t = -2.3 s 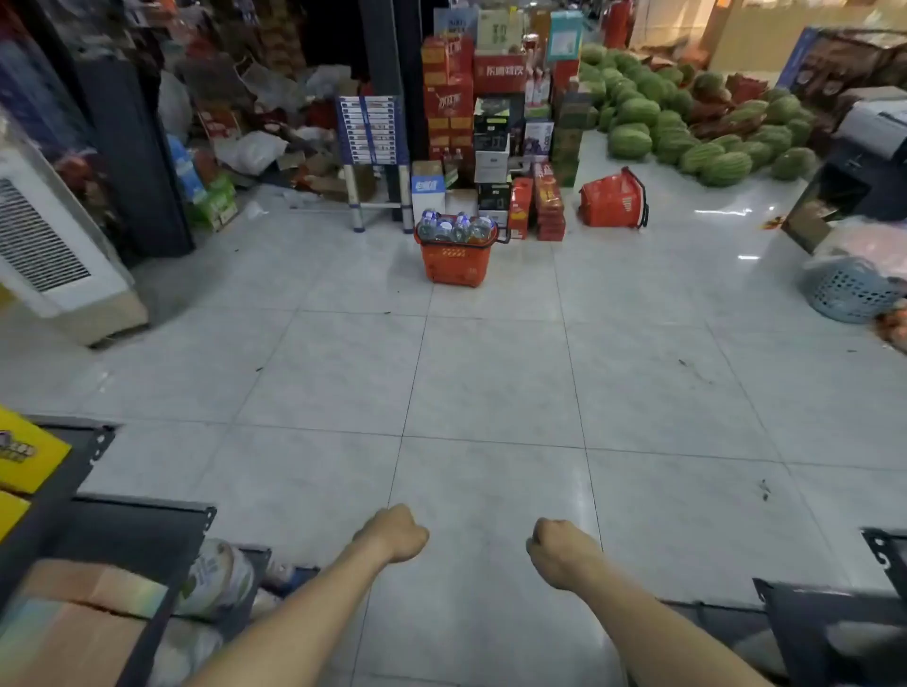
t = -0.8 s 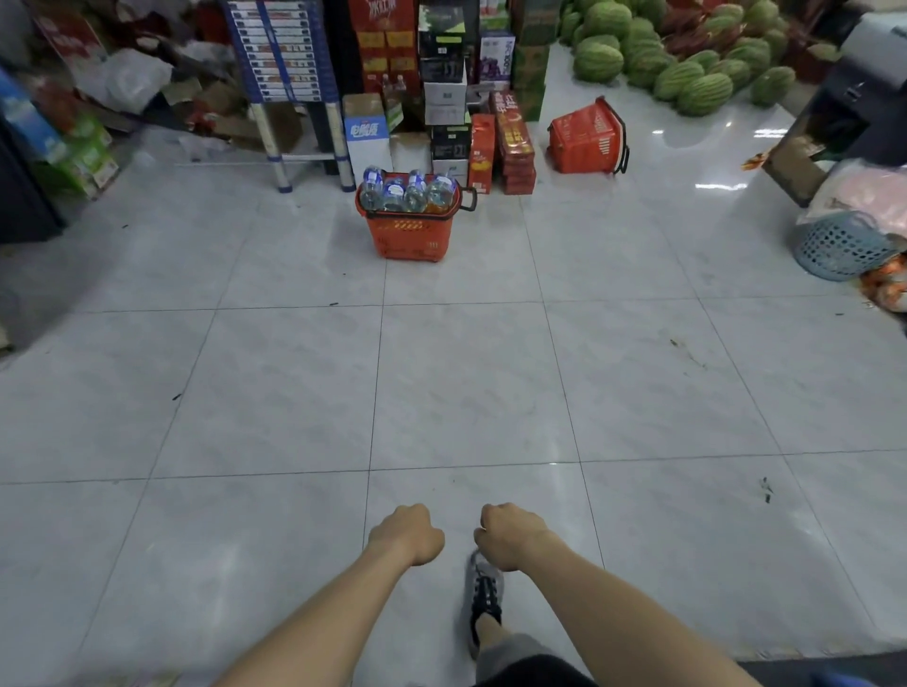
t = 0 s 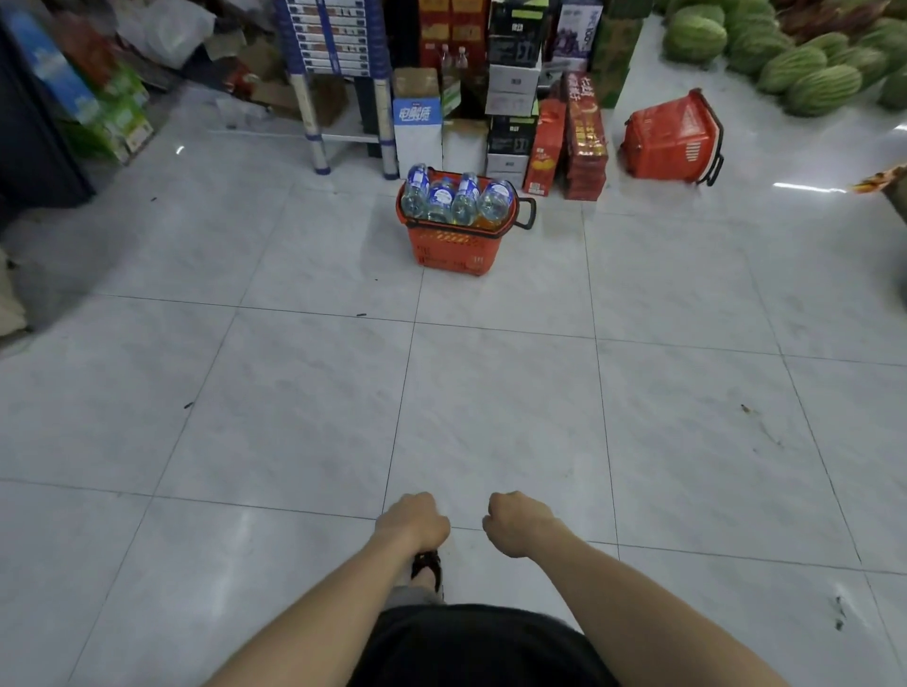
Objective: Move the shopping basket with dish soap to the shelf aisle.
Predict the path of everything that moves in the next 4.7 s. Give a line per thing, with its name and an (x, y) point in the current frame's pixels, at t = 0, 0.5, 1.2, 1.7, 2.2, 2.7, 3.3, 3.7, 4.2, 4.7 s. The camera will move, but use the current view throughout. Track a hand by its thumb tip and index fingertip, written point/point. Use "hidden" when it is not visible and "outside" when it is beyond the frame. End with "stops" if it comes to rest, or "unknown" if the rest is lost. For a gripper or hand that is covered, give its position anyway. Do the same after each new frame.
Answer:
left hand: (439, 520)/(433, 531) (417, 405)/(414, 414) (452, 239)/(447, 249) (428, 179)/(421, 189) (434, 154)/(429, 164) (419, 147)/(415, 157) (397, 180)/(392, 203) (401, 185)/(405, 197) (403, 175)/(398, 200) (401, 153)/(395, 174)
right hand: (492, 513)/(501, 515) (469, 402)/(476, 404) (491, 244)/(495, 252) (469, 179)/(473, 189) (489, 156)/(493, 165) (511, 158)/(510, 167) (515, 187)/(515, 212) (514, 200)/(506, 205) (515, 190)/(508, 213) (531, 173)/(526, 204)

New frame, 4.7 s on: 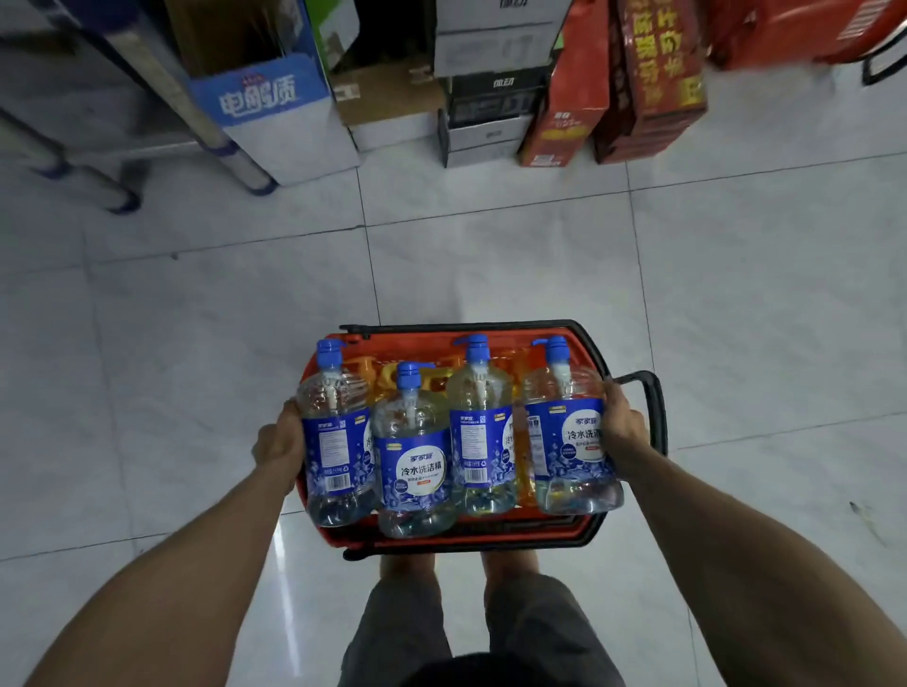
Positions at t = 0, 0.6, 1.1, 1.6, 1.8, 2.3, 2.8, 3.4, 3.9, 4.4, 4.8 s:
red shopping basket with black handles: (456, 438) (494, 511) (600, 557) (695, 630) (691, 652) outside outside outside outside outside outside
left hand: (292, 397)/(298, 427) (322, 423)/(315, 458) (551, 391)/(482, 400) (825, 455)/(714, 408) (889, 513)/(779, 450) outside/(847, 662) outside outside outside outside outside
right hand: (611, 381)/(594, 421) (692, 513)/(656, 537) (804, 656)/(739, 658) outside outside outside outside outside outside outside outside

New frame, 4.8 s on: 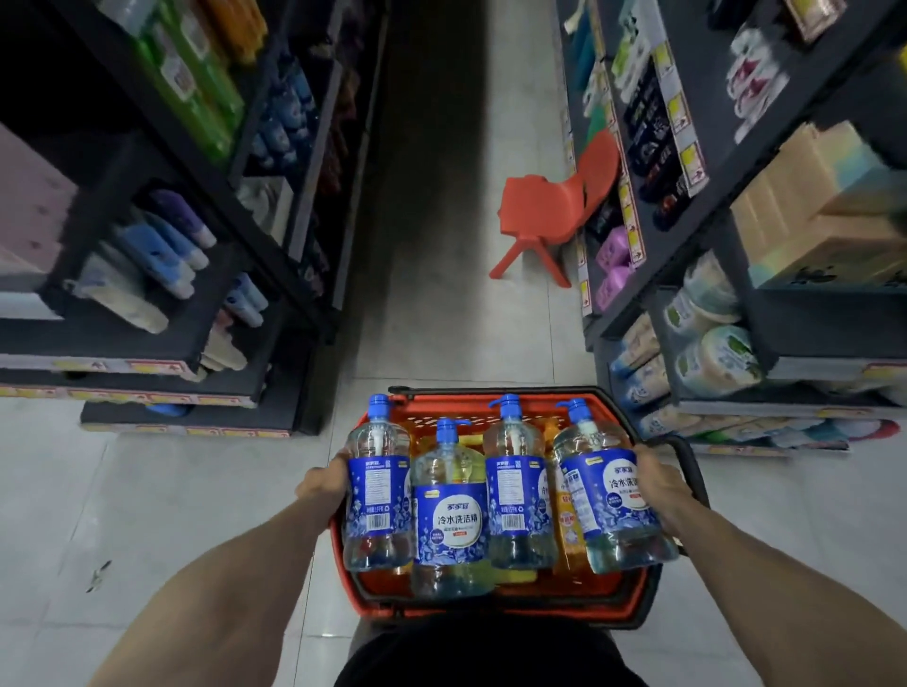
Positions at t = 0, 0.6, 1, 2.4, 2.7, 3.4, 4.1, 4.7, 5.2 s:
red shopping basket with black handles: (495, 509) (501, 306) (489, 222) (451, 11) (447, 7) outside outside outside outside
left hand: (343, 451)/(340, 486) (377, 264)/(363, 297) (376, 197)/(371, 226) (377, 3)/(384, 20) unknown
right hand: (634, 447)/(625, 485) (611, 248)/(607, 287) (588, 172)/(581, 201) outside outside outside outside outside outside

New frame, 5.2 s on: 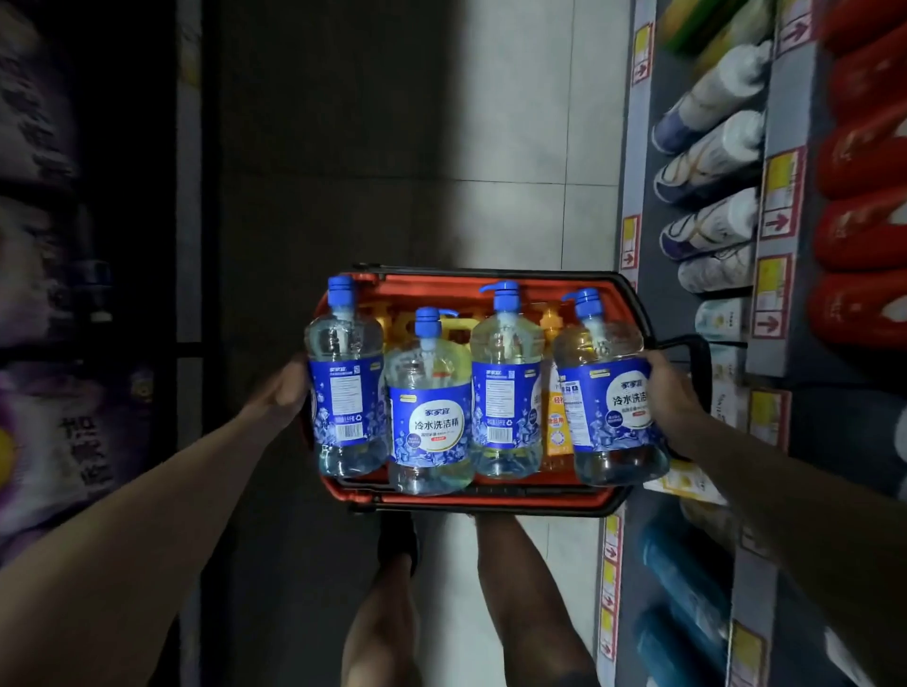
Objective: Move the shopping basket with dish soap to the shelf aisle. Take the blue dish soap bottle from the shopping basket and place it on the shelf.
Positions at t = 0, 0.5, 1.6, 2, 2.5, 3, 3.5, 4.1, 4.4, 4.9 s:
red shopping basket with black handles: (479, 392) (498, 361) (487, 364) stops
clear dish soap pump bottle with blue label: (608, 401) (608, 401) (608, 401) (608, 401) (608, 401) (625, 363) (618, 364) (617, 369) (634, 376) (650, 473)
left hand: (323, 363)/(334, 372) (344, 302)/(363, 338) (368, 382)/(364, 385) (389, 423)/(378, 425) (485, 425)/(462, 393) (588, 374)/(591, 379) (610, 345)/(611, 349) (632, 336)/(593, 330) (636, 353)/(623, 343) (628, 456)/(627, 406)
right hand: (643, 358)/(622, 384) (650, 329)/(632, 348) (625, 373)/(660, 359) (593, 415)/(610, 384) (650, 428)/(656, 415) (664, 351)/(678, 356) (660, 331)/(639, 361) (655, 337)/(634, 372) (666, 350)/(649, 372) (686, 478)/(679, 409)

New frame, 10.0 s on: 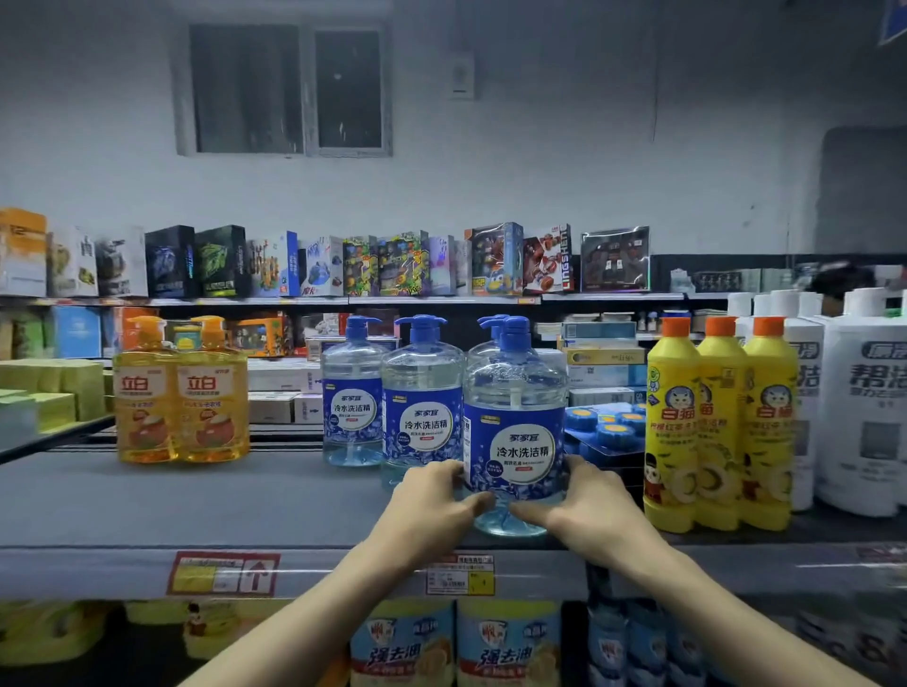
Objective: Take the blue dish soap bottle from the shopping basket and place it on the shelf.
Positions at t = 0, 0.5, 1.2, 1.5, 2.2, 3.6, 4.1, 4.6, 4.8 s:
clear dish soap pump bottle with blue label: (513, 442) (511, 423) (505, 415) (504, 416) (519, 422) hidden hidden hidden hidden
left hand: (496, 491)/(484, 488) (496, 484)/(481, 488) (498, 498)/(486, 490) (497, 500)/(483, 483) (564, 531)/(541, 518) unknown
right hand: (506, 508)/(533, 475) (496, 479)/(525, 464) (511, 474)/(542, 473) (509, 477)/(543, 476) (610, 550)/(615, 513) unknown

